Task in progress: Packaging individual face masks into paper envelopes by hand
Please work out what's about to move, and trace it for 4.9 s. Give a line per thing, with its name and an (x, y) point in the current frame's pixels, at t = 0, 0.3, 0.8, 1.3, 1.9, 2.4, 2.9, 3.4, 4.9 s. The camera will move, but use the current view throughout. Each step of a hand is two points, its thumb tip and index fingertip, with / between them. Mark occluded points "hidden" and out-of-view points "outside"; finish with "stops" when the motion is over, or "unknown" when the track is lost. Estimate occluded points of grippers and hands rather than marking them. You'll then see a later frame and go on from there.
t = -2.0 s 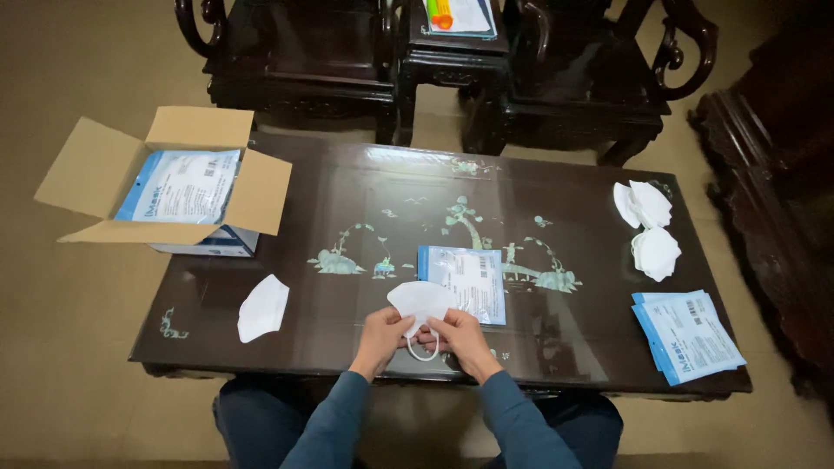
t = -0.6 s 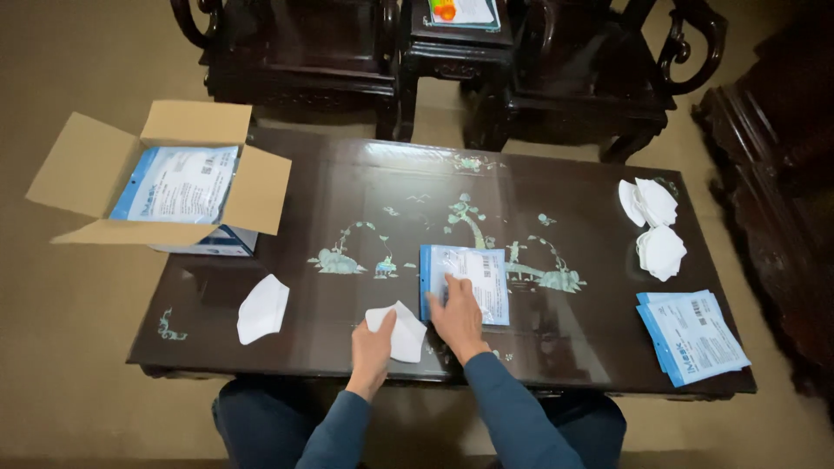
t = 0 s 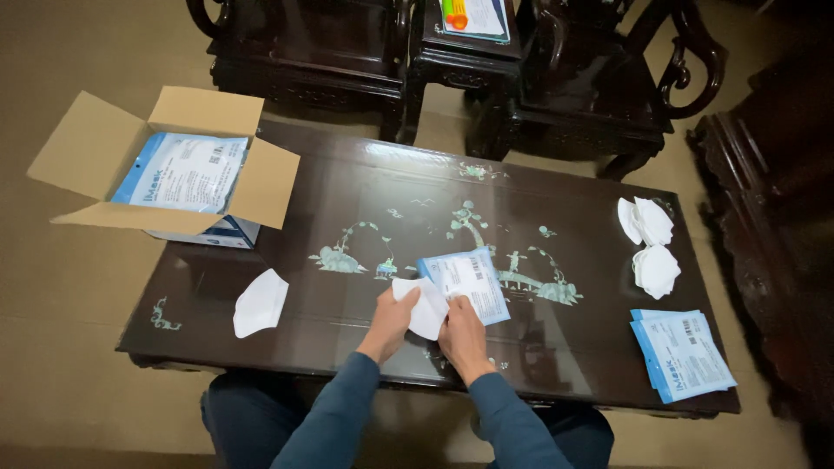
white folded face mask: (422, 307) (423, 319) (429, 323) (423, 319) (419, 320) hidden hidden hidden hidden
blue and white mask pouch: (465, 288) (458, 282) (457, 289) (456, 300) (451, 303) (448, 308) (442, 317) (444, 324) (446, 295)
left hand: (421, 289)/(418, 289) (425, 303)/(423, 305) (440, 307)/(441, 307) (418, 295)/(439, 297) (408, 295)/(432, 297) (440, 307)/(437, 321) (422, 308)/(427, 310) (428, 320)/(417, 322) (413, 302)/(403, 278)
right hand: (446, 313)/(447, 313) (450, 311)/(451, 309) (449, 319)/(450, 314) (441, 327)/(444, 322) (438, 333)/(439, 330) (431, 338)/(433, 335) (472, 321)/(468, 313) (466, 323)/(462, 315) (433, 350)/(443, 309)

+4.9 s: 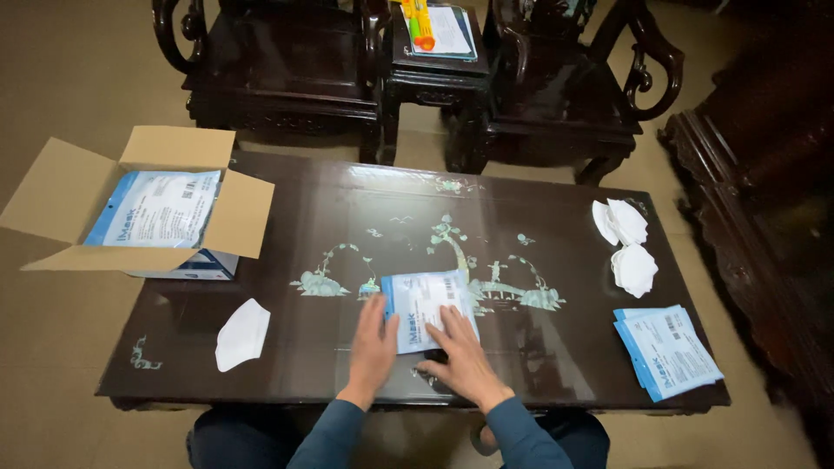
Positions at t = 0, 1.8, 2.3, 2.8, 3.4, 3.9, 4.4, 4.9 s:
white folded face mask: (242, 335) hidden hidden hidden (249, 324) (261, 326) (398, 331) (414, 316)
blue and white mask pouch: (429, 310) hidden hidden (441, 305) stops

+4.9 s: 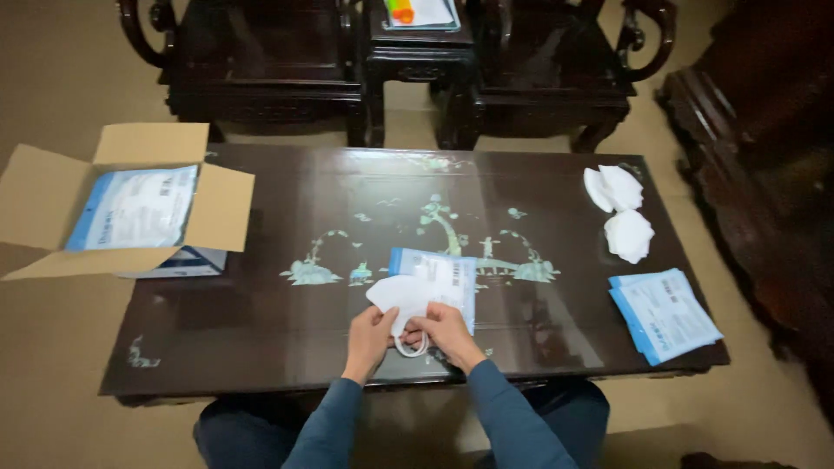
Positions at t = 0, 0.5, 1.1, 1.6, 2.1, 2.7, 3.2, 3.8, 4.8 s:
white folded face mask: (399, 298) (409, 339) (394, 338) (385, 331) (385, 333) (383, 333) (383, 333) (413, 324) (406, 321)
left hand: (394, 311)/(393, 318) (400, 332)/(404, 324) (390, 320)/(382, 306) (390, 322)/(383, 311) (387, 319)/(382, 316) (381, 319)/(381, 318) (381, 319)/(383, 315) (414, 310)/(411, 310) (408, 308)/(419, 297)
right hand: (410, 321)/(412, 317) (419, 315)/(417, 313) (403, 321)/(406, 314) (406, 305)/(420, 286) (429, 312)/(426, 290) (419, 312)/(423, 288) (423, 315)/(428, 290) (440, 305)/(438, 300) (425, 331)/(424, 325)

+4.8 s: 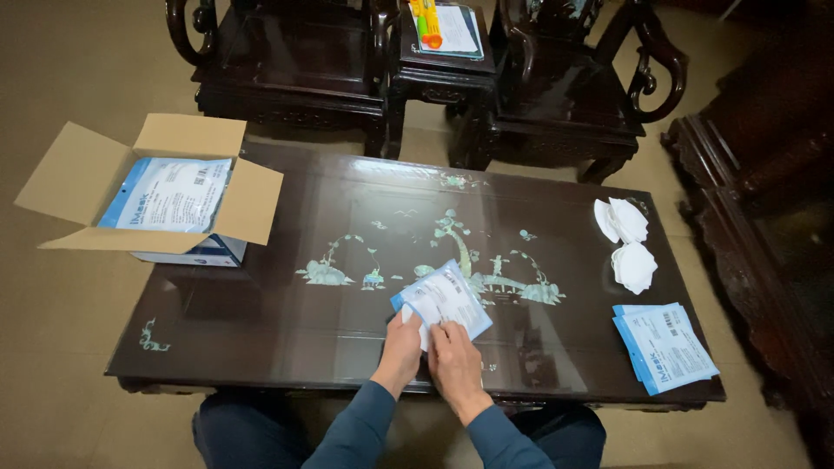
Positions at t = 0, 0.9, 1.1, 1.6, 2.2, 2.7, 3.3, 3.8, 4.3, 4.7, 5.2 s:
blue and white mask pouch: (443, 304) (429, 328) (421, 325) (426, 334) (409, 314) (409, 316) (435, 318) (415, 311) (415, 321) (355, 274) (157, 185)
left hand: (420, 315)/(431, 305) (414, 323)/(415, 323) (409, 318)/(412, 321) (409, 322)/(397, 339) (399, 332)/(377, 297) (392, 320)/(369, 294) (416, 318)/(397, 294) (416, 321)/(409, 291) (399, 322)/(361, 310) (339, 290)/(327, 282) (130, 187)/(105, 187)
right hand: (434, 339)/(434, 332) (461, 325)/(485, 305) (452, 332)/(448, 325) (440, 338)/(441, 328) (431, 318)/(452, 285) (404, 351)/(421, 306) (440, 335)/(435, 324) (424, 334)/(433, 304) (441, 326)/(456, 310) (449, 328)/(469, 304) (442, 328)/(461, 314)

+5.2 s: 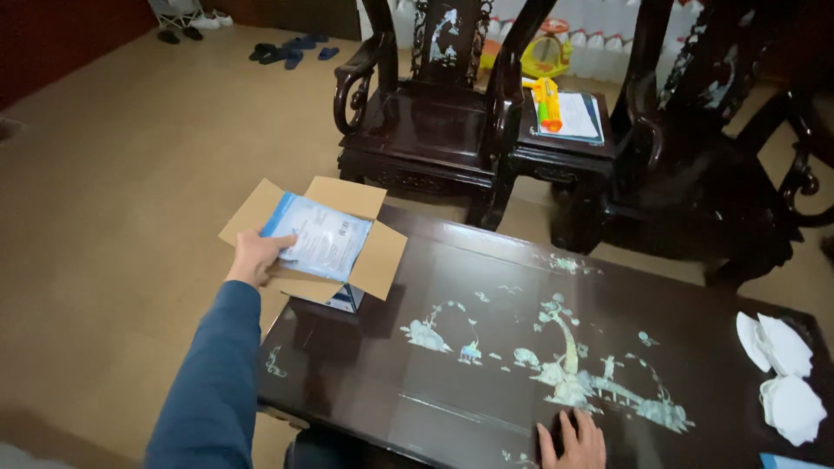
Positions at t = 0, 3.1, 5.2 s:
stack of white face masks: (792, 410) (794, 391) hidden
left hand: (298, 237)/(280, 233) (469, 355)/(463, 335) (523, 364)/(527, 348)
right hand: (540, 425)/(562, 414) (764, 391)/(791, 404) (601, 402)/(599, 399)

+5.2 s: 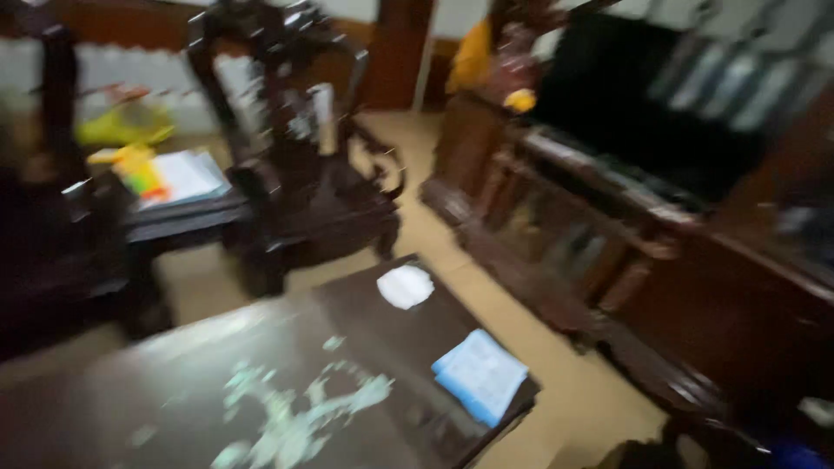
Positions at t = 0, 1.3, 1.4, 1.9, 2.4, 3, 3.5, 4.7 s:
white folded face mask: hidden (276, 458) (274, 460) outside outside outside outside outside
left hand: (246, 459)/(241, 439) outside outside outside outside outside outside outside
right hand: (322, 432)/(320, 431) outside/(286, 461) outside/(285, 460) outside outside outside outside outside

